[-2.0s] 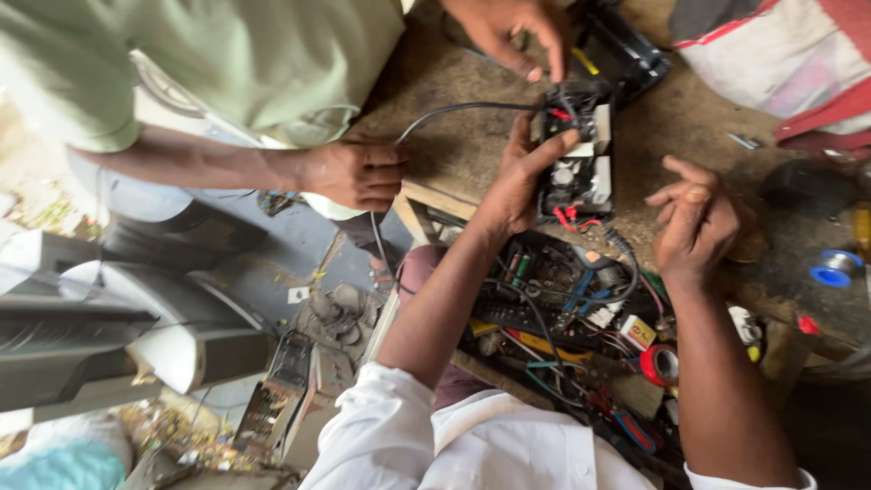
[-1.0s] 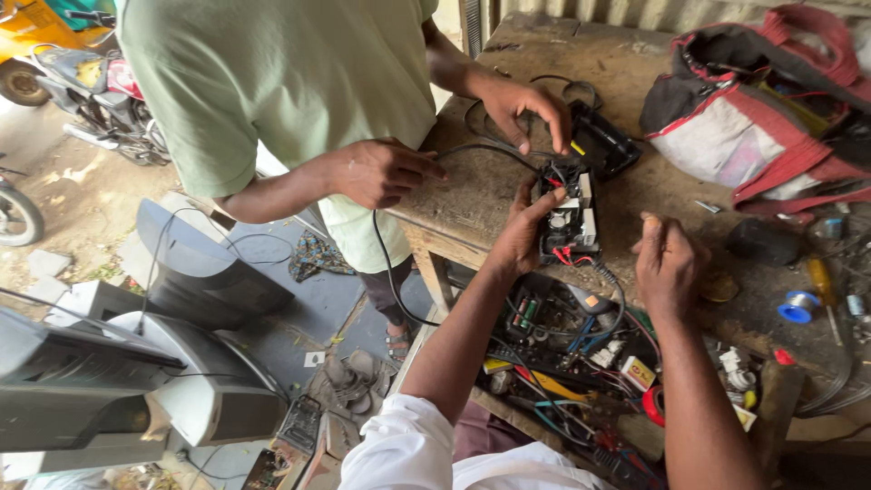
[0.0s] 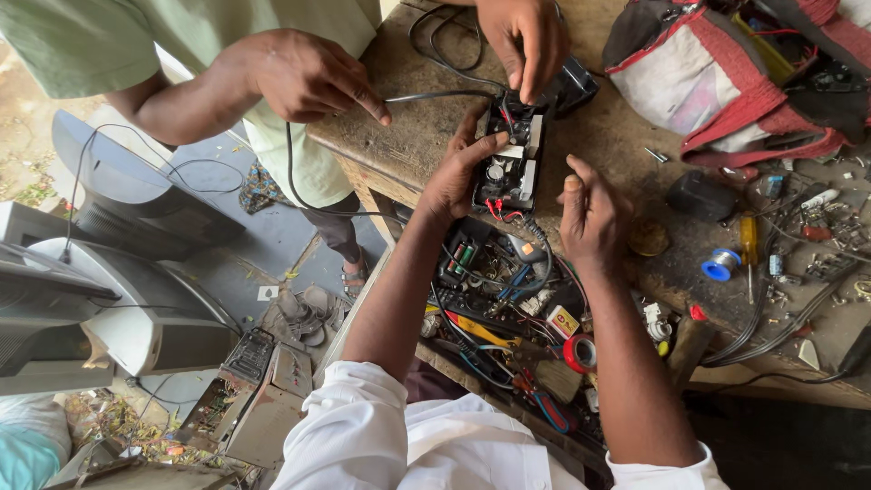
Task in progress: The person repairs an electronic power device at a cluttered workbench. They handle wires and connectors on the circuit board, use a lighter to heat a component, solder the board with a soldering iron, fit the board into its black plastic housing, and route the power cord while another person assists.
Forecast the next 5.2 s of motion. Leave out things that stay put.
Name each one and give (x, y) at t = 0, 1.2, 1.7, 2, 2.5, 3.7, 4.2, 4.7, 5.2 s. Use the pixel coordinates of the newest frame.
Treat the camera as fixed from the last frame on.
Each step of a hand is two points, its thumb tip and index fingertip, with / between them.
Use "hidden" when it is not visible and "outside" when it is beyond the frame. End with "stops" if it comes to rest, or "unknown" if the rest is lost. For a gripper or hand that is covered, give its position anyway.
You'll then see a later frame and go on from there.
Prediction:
long black power cord: (449, 93) (449, 93) (449, 93) (449, 93) (493, 118) (524, 121) (524, 121) (524, 121) (513, 127)
left hand: (506, 133)/(498, 95) (505, 157)/(499, 105) (508, 159)/(500, 103) (510, 155)/(500, 101) (512, 155)/(501, 100) (505, 157)/(505, 126) (509, 164)/(517, 156) (511, 151)/(528, 142) (510, 154)/(498, 95)
right hand: (573, 175)/(570, 158) (578, 168)/(582, 160) (574, 172)/(585, 160) (535, 153)/(553, 121) (533, 129)/(537, 106) (594, 171)/(600, 153) (582, 176)/(592, 154) (566, 153)/(552, 146) (542, 147)/(526, 132)

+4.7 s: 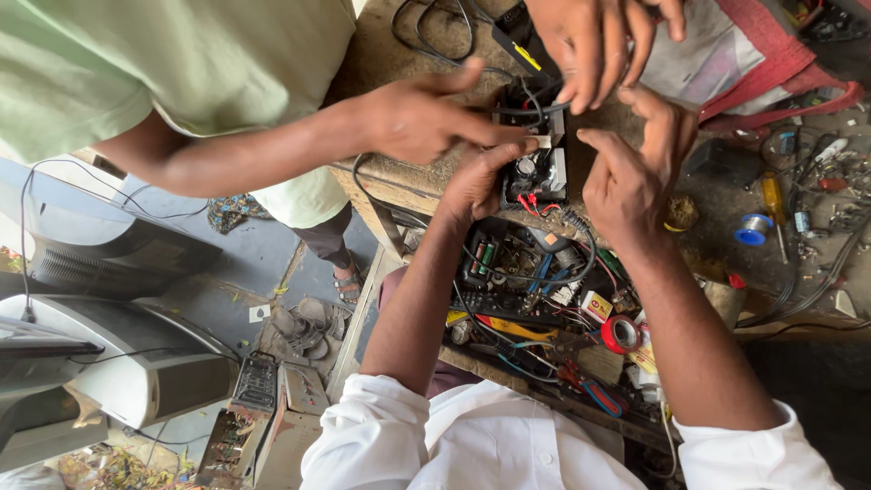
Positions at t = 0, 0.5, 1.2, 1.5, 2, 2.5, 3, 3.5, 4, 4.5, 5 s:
long black power cord: (547, 110) (543, 118) (515, 121) (501, 100) (513, 96) (505, 120) (564, 146) stops
left hand: (531, 140)/(542, 127) (533, 144)/(505, 81) (538, 149)/(512, 84) (537, 149)/(513, 92) (539, 151)/(509, 87) (537, 148)/(522, 98) (511, 160)/(506, 106) (527, 152)/(502, 92) (528, 150)/(499, 88) stops
right hand: (600, 139)/(586, 132) (571, 134)/(550, 120) (568, 89)/(543, 85) (567, 98)/(544, 93) (581, 100)/(559, 101) (584, 117)/(560, 115) (547, 210)/(578, 176) (534, 243)/(574, 213) (533, 216)/(548, 204) (537, 216)/(571, 193) (547, 205)/(577, 184)

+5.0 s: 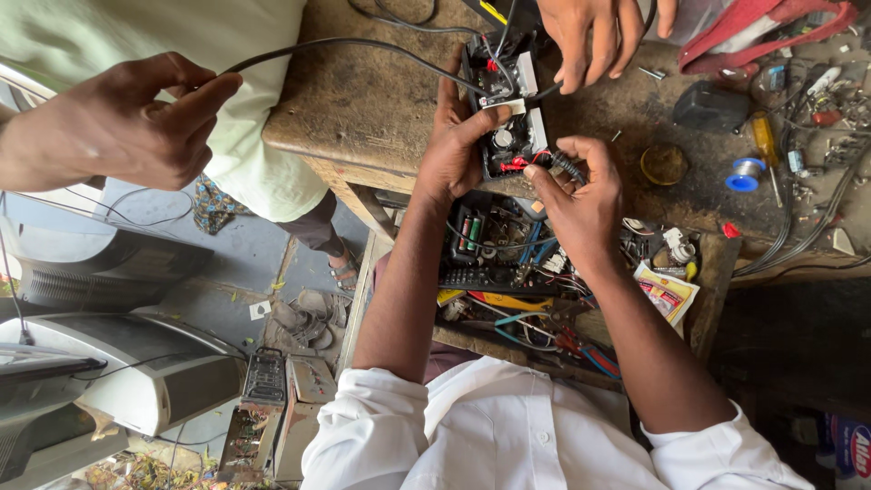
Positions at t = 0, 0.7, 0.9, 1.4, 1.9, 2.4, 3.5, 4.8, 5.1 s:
open power device in black plastic housing: (506, 109) (494, 108) (493, 117) (501, 118) (502, 118) (504, 117) (508, 121) (513, 154) (525, 189)
long black power cord: (542, 95) (542, 95) (542, 95) (510, 119) (534, 100) (524, 55) (531, 60) hidden (558, 188)
black cable with ribbed strain relief: (566, 166) (559, 194) (559, 194) (559, 194) (559, 194) (559, 194) (559, 194) (559, 194) hidden
left hand: (502, 115)/(462, 46) (488, 114)/(461, 46) (496, 120)/(463, 60) (507, 126)/(458, 53) (507, 126)/(459, 56) (506, 128)/(458, 58) (510, 126)/(506, 91) (505, 141)/(492, 98) (524, 179)/(522, 149)
right hand: (529, 167)/(558, 141) (568, 195)/(617, 149) (593, 194)/(622, 165) (561, 130)/(557, 96) (574, 102)/(575, 70) (555, 103)/(552, 64) (597, 64)/(574, 55) (636, 184)/(656, 158) (608, 207)/(626, 177)

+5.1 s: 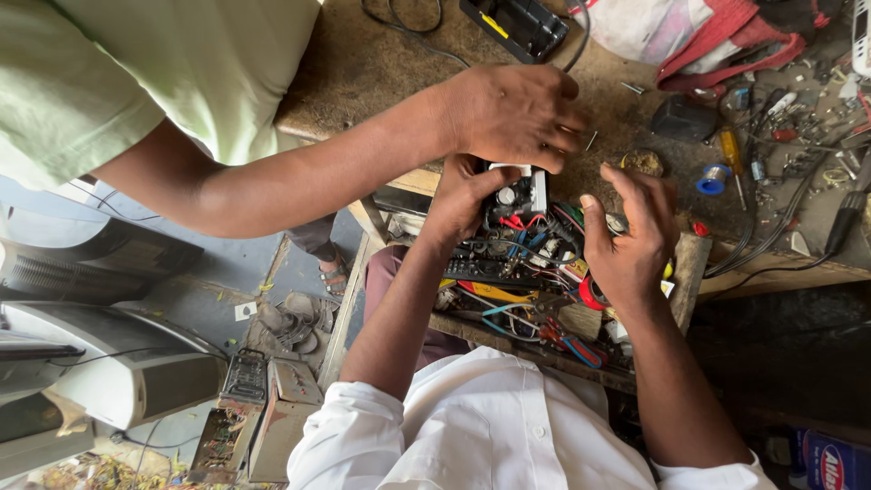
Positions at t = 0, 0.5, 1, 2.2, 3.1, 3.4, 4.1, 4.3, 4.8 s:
open power device in black plastic housing: (516, 185) (536, 220) (537, 232) (529, 237) (518, 263) (508, 269) (493, 274) (491, 273) (485, 281)
long black power cord: (578, 48) (578, 48) (578, 48) (578, 48) (550, 160) (535, 169) (521, 174) (520, 174) (499, 185)
left hand: (515, 174)/(514, 148) (529, 202)/(527, 176) (531, 242)/(525, 200) (534, 260)/(509, 198) (493, 244)/(499, 231) (480, 250)/(487, 236) (473, 254)/(475, 239) (472, 256)/(474, 240) (459, 259)/(461, 240)
right hand: (590, 198)/(606, 170) (582, 213)/(595, 183) (575, 234)/(597, 203) (528, 238)/(543, 217) (542, 181)/(550, 159) (535, 192)/(536, 171) (516, 191)/(522, 174) (512, 190)/(523, 174) (507, 199)/(503, 191)

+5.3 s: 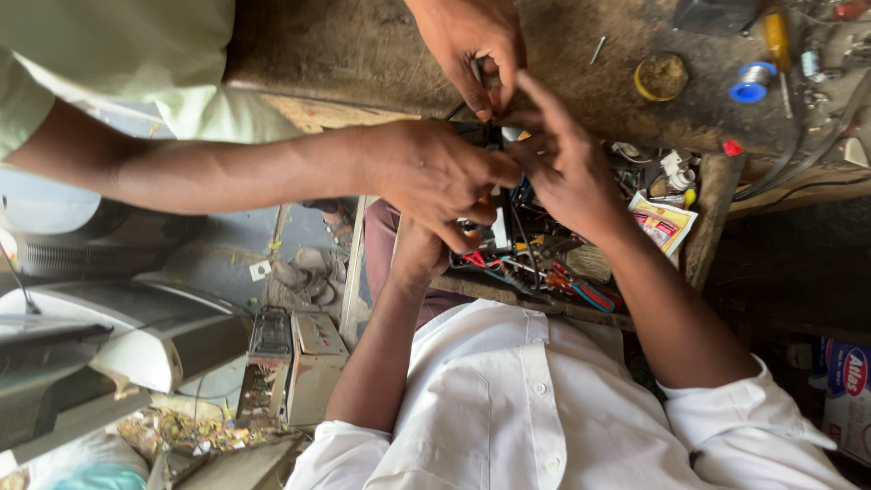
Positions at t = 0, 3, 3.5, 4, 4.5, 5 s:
open power device in black plastic housing: (490, 218) (474, 165) (471, 156) (480, 160) (480, 160) (482, 168)
long black power cord: (487, 128) (440, 108) stops
black cable with ribbed strain relief: hidden (557, 233) (555, 220) (556, 202) (551, 205) (553, 217)
left hand: (456, 193)/(470, 175) (458, 170)/(455, 139) (453, 160)/(449, 128) (461, 164)/(456, 132) (465, 166)/(453, 134) (479, 187)/(455, 139)

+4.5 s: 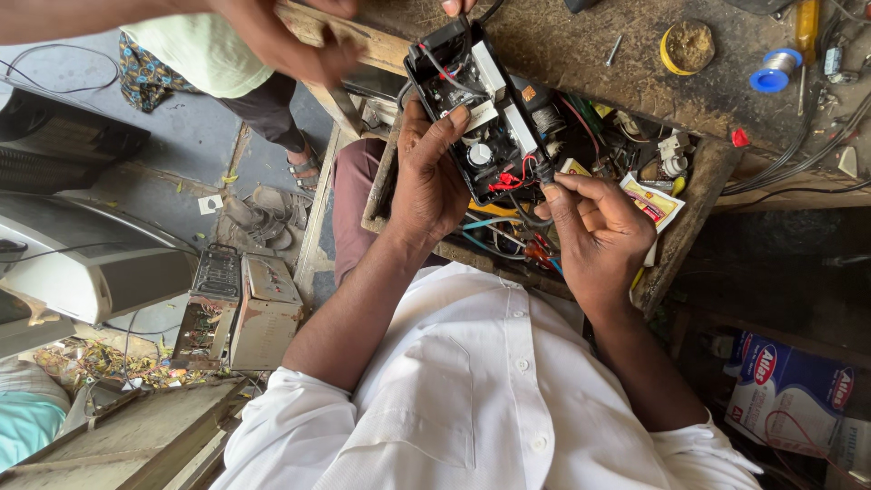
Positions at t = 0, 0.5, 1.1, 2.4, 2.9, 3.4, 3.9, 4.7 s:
open power device in black plastic housing: (478, 110) (480, 120) (464, 127) (473, 128) (488, 134) (488, 135) (496, 140) (495, 145)
black cable with ribbed strain relief: (546, 173) (545, 187) (531, 211) (541, 208) (542, 212) (544, 210) (537, 219) (543, 213)
left hand: (462, 114)/(452, 75) (474, 141)/(454, 81) (470, 175)/(468, 76) (486, 169)/(463, 83) (506, 178)/(471, 83) (505, 161)/(479, 85) (512, 166)/(487, 96) (499, 160)/(480, 109)
right hand: (553, 193)/(558, 178) (549, 206)/(559, 195) (533, 224)/(546, 218) (539, 211)/(532, 170) (541, 209)/(535, 176) (542, 213)/(532, 175) (528, 215)/(527, 193) (536, 223)/(574, 192)

